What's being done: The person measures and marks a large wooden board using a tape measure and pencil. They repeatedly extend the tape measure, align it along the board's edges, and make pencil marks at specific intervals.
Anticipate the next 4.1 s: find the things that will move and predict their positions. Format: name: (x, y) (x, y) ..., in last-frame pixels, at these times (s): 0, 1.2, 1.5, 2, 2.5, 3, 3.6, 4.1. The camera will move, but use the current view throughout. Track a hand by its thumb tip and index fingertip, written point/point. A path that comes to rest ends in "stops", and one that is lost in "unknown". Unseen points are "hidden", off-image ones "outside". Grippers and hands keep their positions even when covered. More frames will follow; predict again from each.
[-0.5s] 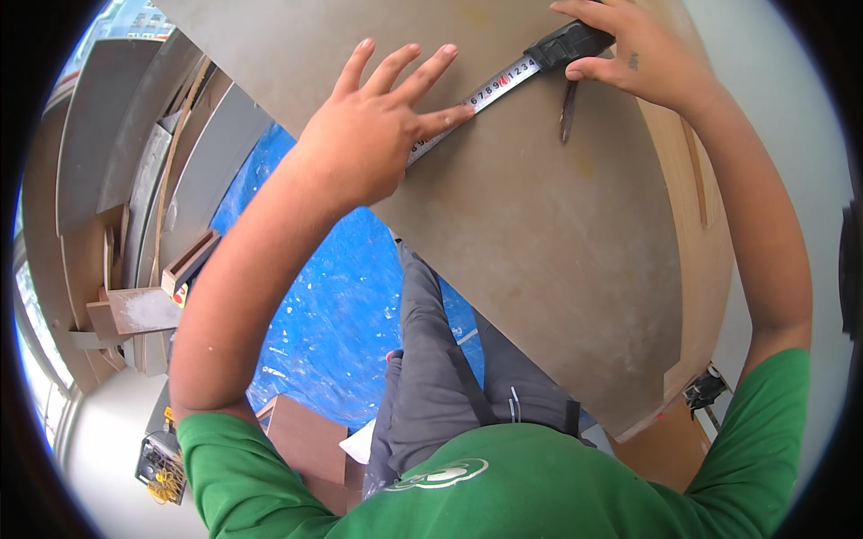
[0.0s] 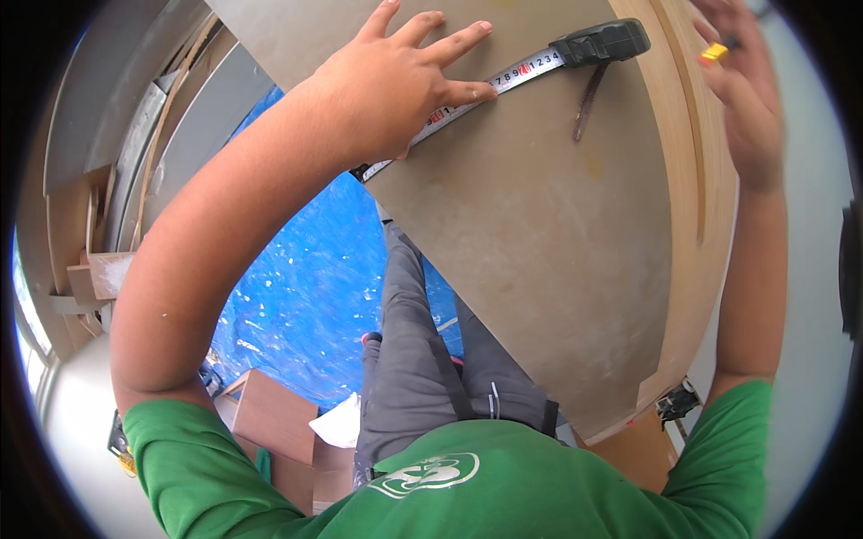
black pencil with red eraser: (721, 49) (549, 171) (549, 161) (547, 159) (547, 159) (547, 159) (557, 141) (551, 147)
left hand: (396, 127)/(491, 85) (449, 103)/(494, 78) (444, 102)/(490, 71) (437, 111)/(501, 79) unknown
right hand: (694, 35)/outside (495, 154)/(503, 141) (485, 139)/(494, 132) (484, 137)/(492, 132) stops

